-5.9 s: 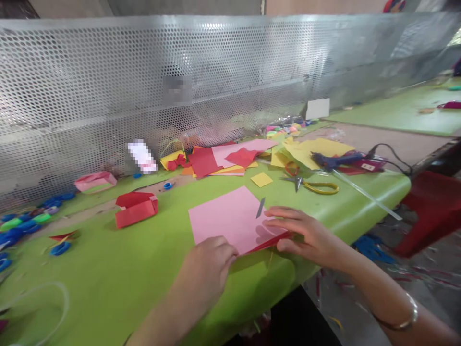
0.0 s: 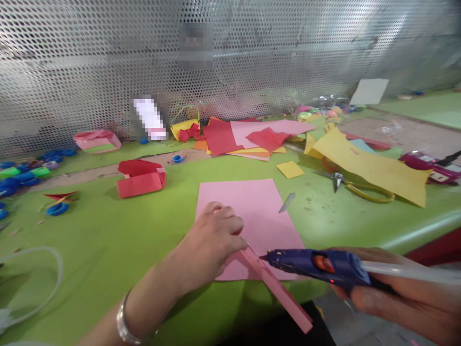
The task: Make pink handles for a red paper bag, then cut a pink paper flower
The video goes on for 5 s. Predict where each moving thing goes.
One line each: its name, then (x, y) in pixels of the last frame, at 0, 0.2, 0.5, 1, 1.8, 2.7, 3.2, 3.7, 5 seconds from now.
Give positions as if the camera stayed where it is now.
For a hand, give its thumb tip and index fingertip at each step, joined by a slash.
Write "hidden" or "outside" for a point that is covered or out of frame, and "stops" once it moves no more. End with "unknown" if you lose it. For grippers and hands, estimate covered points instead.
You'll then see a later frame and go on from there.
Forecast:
folded pink paper strip: (265, 276) (264, 274) (262, 264) (246, 248) (250, 250) (257, 251) (255, 254) (256, 253) (252, 246)
blue hot glue gun: hidden (331, 234) (286, 189) (248, 185) (237, 194) (238, 189) (238, 189) (245, 194) (279, 219)
left hand: (243, 242)/(243, 254) (238, 239)/(240, 252) (237, 240)/(233, 247) (226, 247)/(235, 241) (223, 249)/(235, 242) (225, 243)/(239, 236) (221, 236)/(227, 231) (224, 235)/(226, 236) (235, 237)/(225, 244)

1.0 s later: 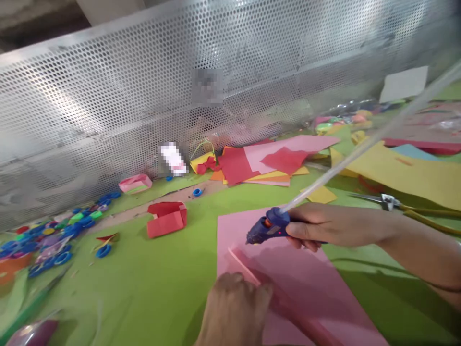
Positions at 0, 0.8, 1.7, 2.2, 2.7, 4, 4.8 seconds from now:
folded pink paper strip: (281, 301) (286, 305) (295, 309) (293, 312) (295, 310) (288, 300) (288, 298)
blue hot glue gun: (271, 226) (259, 236) (260, 232) (259, 232) (268, 240) (314, 278) (319, 283)
left hand: (256, 298)/(266, 290) (253, 301)/(266, 292) (254, 295)/(269, 284) (248, 283)/(256, 275) (251, 282)/(255, 282) (265, 286)/(254, 293) (270, 293)/(253, 294)
right hand: (280, 233)/(291, 244) (267, 244)/(276, 252) (265, 237)/(273, 249) (264, 239)/(280, 251) (274, 247)/(297, 259) (326, 287)/(361, 311) unknown

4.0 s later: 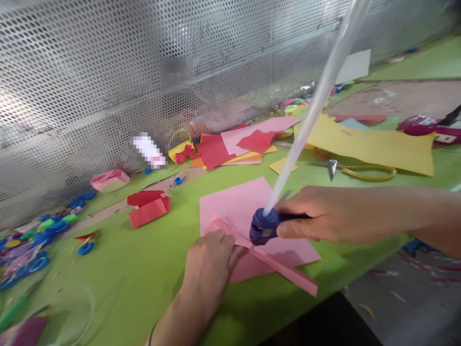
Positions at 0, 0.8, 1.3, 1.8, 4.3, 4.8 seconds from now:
blue hot glue gun: (267, 225) (271, 227) (274, 228) (279, 227) hidden hidden
left hand: (240, 246)/(232, 254) (244, 251)/(231, 256) (246, 248)/(242, 250) (247, 251)/(252, 256) (263, 262)/(263, 266) (262, 261)/(263, 265)

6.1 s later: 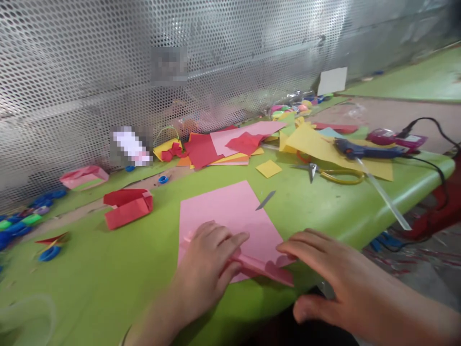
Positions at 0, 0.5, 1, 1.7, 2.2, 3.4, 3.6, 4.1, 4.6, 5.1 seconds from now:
folded pink paper strip: (241, 260) (243, 265) (241, 274) (245, 274) (242, 269) (244, 271) (242, 269) (243, 240) (231, 248) (229, 244)
left hand: (240, 261)/(248, 238) (242, 267)/(249, 253) (241, 278)/(247, 270) (257, 302)/(250, 263) (247, 270)/(245, 276) (246, 270)/(241, 275) (245, 269)/(239, 275) (209, 229)/(213, 239) (221, 230)/(222, 233) (197, 212)/(196, 215)
right hand: (286, 295)/(276, 250) (286, 270)/(279, 276) (292, 274)/(284, 284) (297, 277)/(283, 287) (262, 271)/(256, 272) (275, 256)/(269, 270) (261, 260)/(259, 273) (288, 253)/(295, 267) (247, 259)/(263, 279) (262, 263)/(278, 291)

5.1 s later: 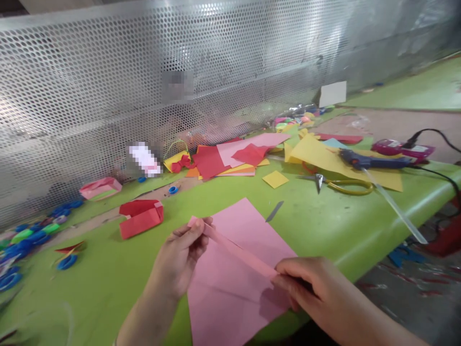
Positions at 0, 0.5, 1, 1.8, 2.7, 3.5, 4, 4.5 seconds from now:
folded pink paper strip: (241, 254) (240, 248) (203, 224) (194, 221) (144, 218) (148, 231) (159, 227) (158, 229)
scissors with yellow and red handles: (328, 182) (328, 182) (328, 182) (322, 145) (237, 182) (229, 218) (229, 223) (228, 224)
left hand: (211, 221)/(209, 225) (221, 225)/(223, 224) (226, 227)/(224, 233) (218, 230)/(215, 227) (192, 221)/(190, 217) (198, 222)/(195, 222) (204, 222)/(200, 221) (205, 223)/(202, 222)
right hand: (275, 275)/(293, 305) (273, 269)/(297, 301) (305, 230)/(298, 236) (307, 145)/(313, 152) (231, 181)/(220, 183) (220, 225)/(224, 221) (214, 238)/(225, 228) (215, 238)/(228, 230)

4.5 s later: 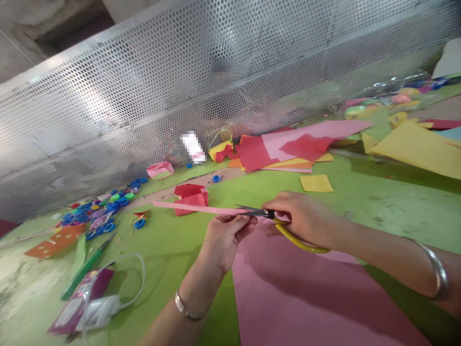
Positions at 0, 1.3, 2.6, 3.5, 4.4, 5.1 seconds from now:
folded pink paper strip: (207, 210) (216, 209) (220, 208) (225, 208) (233, 210) (237, 209)
left hand: (252, 213)/(250, 211) (251, 216)/(253, 213) (258, 216)/(257, 216) (260, 216)/(260, 218) (263, 221)/(264, 220) (253, 211)/(249, 217)
right hand: (262, 230)/(275, 225) (265, 230)/(273, 222) (268, 233)/(266, 219) (268, 227)/(289, 229) (270, 228)/(280, 232) (263, 237)/(283, 237)

